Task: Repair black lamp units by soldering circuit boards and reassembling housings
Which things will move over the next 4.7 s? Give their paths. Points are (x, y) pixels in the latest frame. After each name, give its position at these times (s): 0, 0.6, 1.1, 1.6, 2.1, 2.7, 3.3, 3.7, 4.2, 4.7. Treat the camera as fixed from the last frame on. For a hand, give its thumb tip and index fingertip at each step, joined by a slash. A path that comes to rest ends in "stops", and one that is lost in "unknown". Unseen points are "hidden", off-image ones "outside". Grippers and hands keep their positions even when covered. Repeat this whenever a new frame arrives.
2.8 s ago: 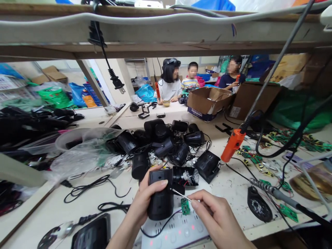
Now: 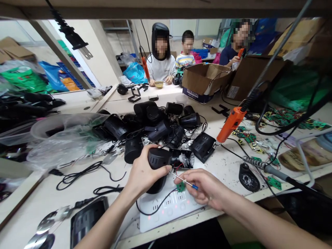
black cylindrical lamp unit: (158, 168) (156, 167) (154, 167) (156, 164) (159, 164) (162, 160) (155, 122) (167, 89) (162, 86) (161, 84)
small blue-handled screwdriver: (187, 183) (178, 174) (174, 168) (173, 164) (174, 160) (178, 152) (216, 147) hidden hidden hidden
left hand: (168, 165)/(157, 149) (167, 161)/(156, 148) (166, 160)/(156, 148) (166, 159)/(157, 147) (168, 157)/(157, 145) (169, 149)/(160, 142) (148, 106)/(161, 110) (158, 81)/(168, 80) (157, 81)/(163, 80) (162, 75)/(162, 75)
right hand: (183, 179)/(174, 183) (183, 176)/(182, 185) (183, 175)/(178, 181) (183, 172)/(179, 179) (186, 168)/(180, 170) (181, 156)/(180, 160) (202, 149)/(207, 158) (238, 192)/(243, 204) unknown

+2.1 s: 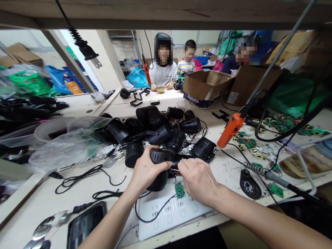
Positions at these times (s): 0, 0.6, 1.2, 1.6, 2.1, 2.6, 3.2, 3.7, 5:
black cylindrical lamp unit: (160, 168) (163, 164) (158, 127) (169, 94) (164, 91) stops
small blue-handled screwdriver: (175, 165) (180, 156) (217, 152) hidden hidden hidden (227, 177) stops
black lamp housing half with motor and lens: (179, 159) (179, 159) (179, 159) (179, 159) (179, 159) (179, 159) (181, 165) (174, 171) (171, 172)
left hand: (170, 161)/(159, 149) (170, 153)/(162, 146) (151, 111)/(163, 115) (161, 87)/(171, 86) (159, 86)/(166, 86) (165, 81)/(164, 81) (164, 169)/(176, 155) (174, 179)/(172, 162) (173, 182)/(166, 168)
right hand: (188, 173)/(181, 175) (183, 160)/(182, 164) (203, 154)/(208, 162) (240, 198)/(245, 212) unknown

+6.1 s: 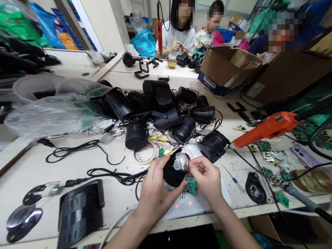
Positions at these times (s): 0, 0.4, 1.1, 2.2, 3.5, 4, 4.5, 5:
black lamp housing half with motor and lens: (176, 168) (176, 169) (176, 169) (179, 168) (189, 157) stops
small green circuit board with cord: (190, 185) (191, 186) (190, 186) (192, 184) (194, 174) (193, 175) (186, 173) (187, 164)
left hand: (181, 177)/(170, 157) (182, 177)/(171, 157) (182, 177)/(171, 157) (186, 175)/(175, 155) (184, 171)/(181, 148) (185, 172)/(182, 148) (181, 173)/(183, 148) (187, 174)/(186, 151)
right hand: (189, 164)/(189, 166) (189, 164)/(188, 167) (188, 163)/(188, 167) (192, 168)/(187, 169) (188, 174)/(196, 176) (193, 173)/(197, 171) (191, 168)/(186, 171) (190, 160)/(186, 165)

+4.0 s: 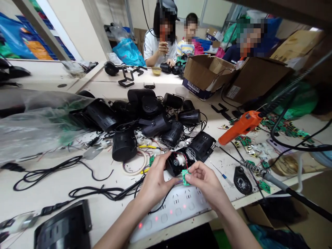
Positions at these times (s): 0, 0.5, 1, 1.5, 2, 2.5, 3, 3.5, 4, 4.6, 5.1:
black lamp housing half with motor and lens: (179, 161) (178, 161) (179, 162) (178, 163) (184, 160) (185, 163) (180, 159) (162, 164) (156, 166) (155, 166) (158, 167)
small green circuit board with cord: (185, 178) (179, 177) (178, 168) (177, 172) hidden hidden hidden hidden hidden hidden hidden
left hand: (177, 177)/(172, 153) (173, 177)/(173, 153) (179, 178)/(176, 155) (178, 179)/(178, 157) (171, 169)/(176, 152) (181, 171)/(179, 154) (176, 165)/(174, 160) (168, 173)/(163, 164) (165, 172)/(156, 164) (164, 172)/(154, 166) (167, 173)/(156, 167)
right hand: (185, 176)/(188, 173) (182, 171)/(178, 175) (180, 164)/(178, 169) (179, 163)/(176, 169) (183, 172)/(174, 170) (170, 208)/(170, 204) (195, 177)/(190, 176) (184, 176)/(181, 176) (183, 177)/(173, 166) (180, 178)/(171, 171) (174, 175)/(172, 176)

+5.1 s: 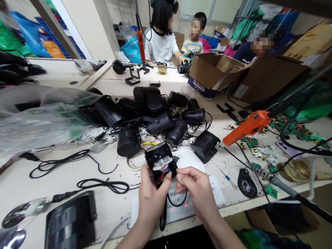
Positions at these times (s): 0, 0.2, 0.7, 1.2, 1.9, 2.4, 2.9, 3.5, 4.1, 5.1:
black lamp housing half with motor and lens: (161, 164) (161, 163) (161, 160) (166, 161) (170, 163) (171, 170) (172, 170) (173, 170) (169, 168) (165, 167)
left hand: (169, 171)/(159, 163) (170, 170)/(160, 162) (167, 167)/(162, 162) (176, 172)/(169, 162) (174, 189)/(173, 173) (180, 187)/(175, 170) (178, 193)/(175, 176) (179, 190)/(176, 171) (179, 182)/(171, 165) (153, 157)/(168, 160)
right hand: (176, 173)/(174, 173) (177, 174)/(172, 175) (175, 180)/(169, 171) (173, 192)/(173, 184) (168, 180)/(155, 174) (181, 176)/(172, 176) (177, 184)/(169, 187) (180, 189)/(173, 186) (203, 151)/(210, 139) (199, 151)/(205, 134)

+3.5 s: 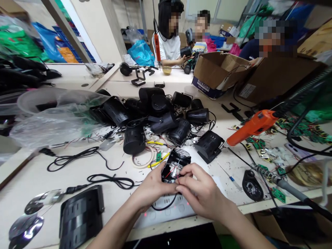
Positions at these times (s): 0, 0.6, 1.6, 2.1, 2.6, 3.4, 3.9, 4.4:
black lamp housing half with motor and lens: (175, 168) (172, 166) (168, 165) (168, 166) (167, 167) (170, 166) (171, 169) (172, 172)
black lamp housing cover with bracket: (209, 147) (209, 146) (206, 146) (204, 145) (190, 152) (182, 159) (178, 160) (175, 163)
left hand: (181, 187)/(179, 169) (181, 180)/(174, 163) (157, 154)/(172, 159) (161, 157)/(172, 160) (160, 154)/(173, 158) (160, 153)/(176, 154) (159, 152)/(176, 154) (161, 153)/(179, 157)
right hand: (182, 186)/(176, 184) (206, 150)/(213, 139) (203, 151)/(208, 134) (204, 154)/(211, 134) (195, 158)/(191, 136) (190, 177)/(188, 143) (180, 179)/(185, 148) (177, 180)/(179, 150)

